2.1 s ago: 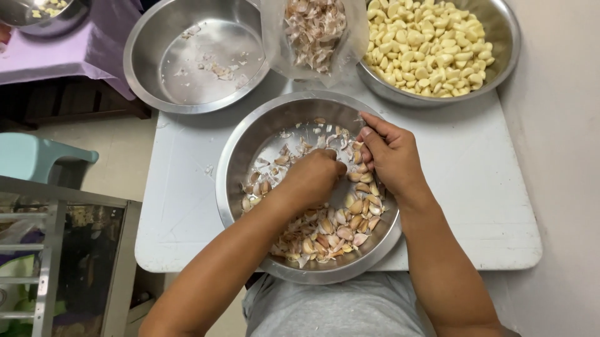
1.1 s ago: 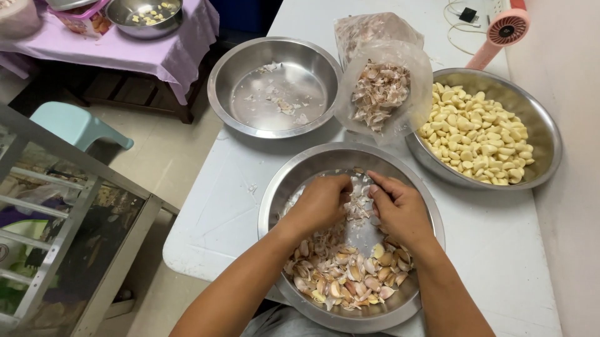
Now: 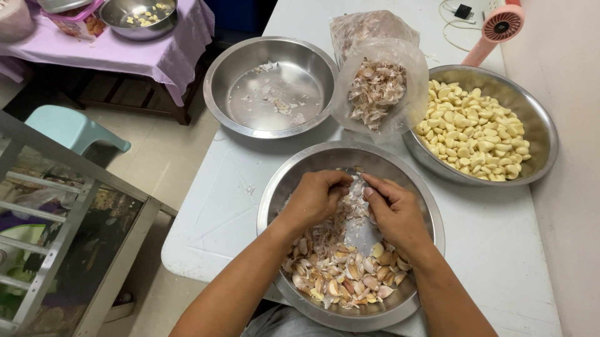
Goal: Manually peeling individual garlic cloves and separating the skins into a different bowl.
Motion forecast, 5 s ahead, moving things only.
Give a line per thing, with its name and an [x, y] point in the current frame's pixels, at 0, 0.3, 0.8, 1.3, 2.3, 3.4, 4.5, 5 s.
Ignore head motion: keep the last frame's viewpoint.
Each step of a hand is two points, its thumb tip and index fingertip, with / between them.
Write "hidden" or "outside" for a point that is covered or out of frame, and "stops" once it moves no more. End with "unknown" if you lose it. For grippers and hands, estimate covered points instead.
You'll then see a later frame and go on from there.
small paring knife: [371, 203] [370, 167] [365, 198] [362, 202] [371, 219] [372, 193] [377, 228] [378, 228]

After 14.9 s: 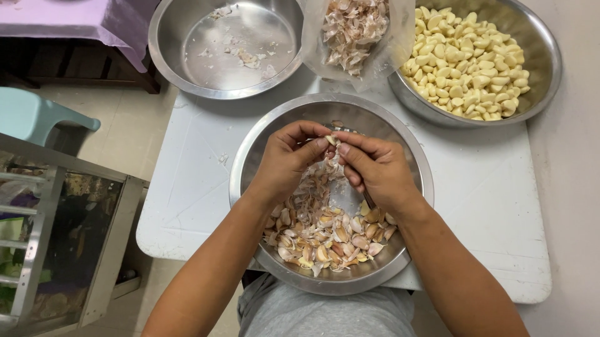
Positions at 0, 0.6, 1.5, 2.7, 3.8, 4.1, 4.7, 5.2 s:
small paring knife: [366, 193] [368, 191] hidden [373, 158] [359, 156] [365, 155] [373, 184] [375, 188]
garlic clove: [331, 140] [330, 138] [439, 80] hidden hidden hidden hidden hidden
left hand: [326, 141]/[327, 131] [326, 140]/[329, 132] [437, 76]/[435, 70] [321, 179]/[330, 182] [337, 164]/[341, 153] [328, 158]/[331, 157] [348, 164]/[351, 151] [344, 162]/[342, 146]
right hand: [344, 148]/[339, 130] [348, 145]/[343, 129] [355, 169]/[346, 166] [366, 161]/[366, 149] [349, 161]/[347, 145] [355, 160]/[356, 146] [351, 162]/[360, 150] [358, 151]/[357, 143]

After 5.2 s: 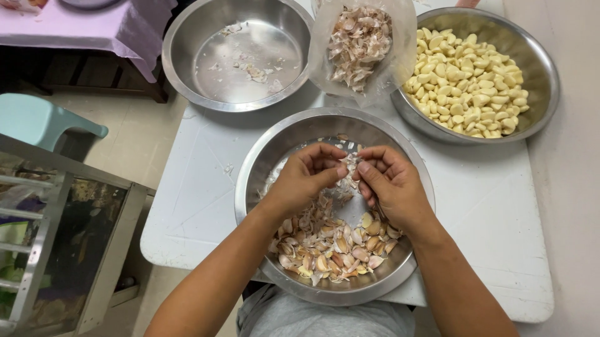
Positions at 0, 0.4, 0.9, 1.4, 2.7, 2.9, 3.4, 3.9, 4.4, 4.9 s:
left hand: [346, 173]/[344, 158] [341, 165]/[341, 157] [337, 159]/[335, 152] [341, 160]/[340, 158] [336, 163]/[339, 156] [333, 161]/[339, 154] [338, 158]/[340, 157] [345, 166]/[344, 155] [336, 162]/[339, 154] [344, 171]/[341, 160]
right hand: [360, 163]/[359, 155] [357, 173]/[348, 158] [352, 172]/[345, 153] [355, 170]/[347, 155] [362, 165]/[356, 152] [358, 171]/[353, 153] [352, 174]/[345, 157] [354, 170]/[348, 155] [360, 172]/[355, 153] [356, 174]/[350, 157]

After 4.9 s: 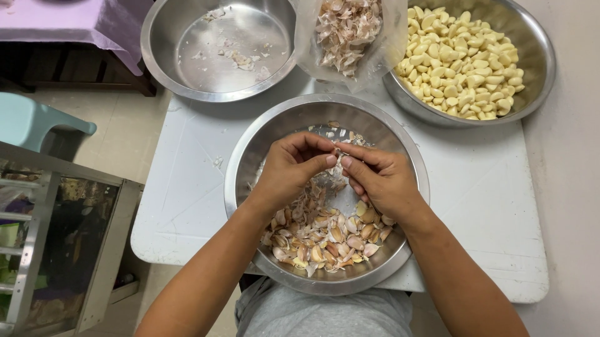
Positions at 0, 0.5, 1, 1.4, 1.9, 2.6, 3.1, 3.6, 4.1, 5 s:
left hand: [336, 159]/[332, 148] [336, 156]/[328, 148] [336, 153]/[329, 154] [334, 149]/[328, 144] [334, 151]/[329, 152] [332, 150]/[333, 157] [332, 150]/[334, 159] [339, 146]/[335, 140] [341, 148]/[338, 141] [332, 148]/[330, 141]

